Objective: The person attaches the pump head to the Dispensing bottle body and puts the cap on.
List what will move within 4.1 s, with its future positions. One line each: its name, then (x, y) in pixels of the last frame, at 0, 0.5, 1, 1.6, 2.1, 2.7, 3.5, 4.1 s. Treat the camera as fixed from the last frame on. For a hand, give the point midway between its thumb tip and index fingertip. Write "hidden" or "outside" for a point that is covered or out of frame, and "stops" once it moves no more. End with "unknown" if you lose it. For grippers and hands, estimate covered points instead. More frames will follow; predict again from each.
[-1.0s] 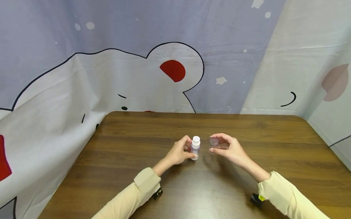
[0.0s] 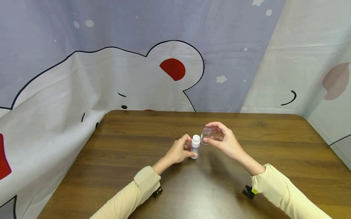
clear plastic cap: (206, 136) (205, 133) (205, 132) (201, 132) (198, 135) (196, 140) stops
right hand: (205, 133) (204, 130) (203, 129) (200, 130) (197, 132) (195, 136) stops

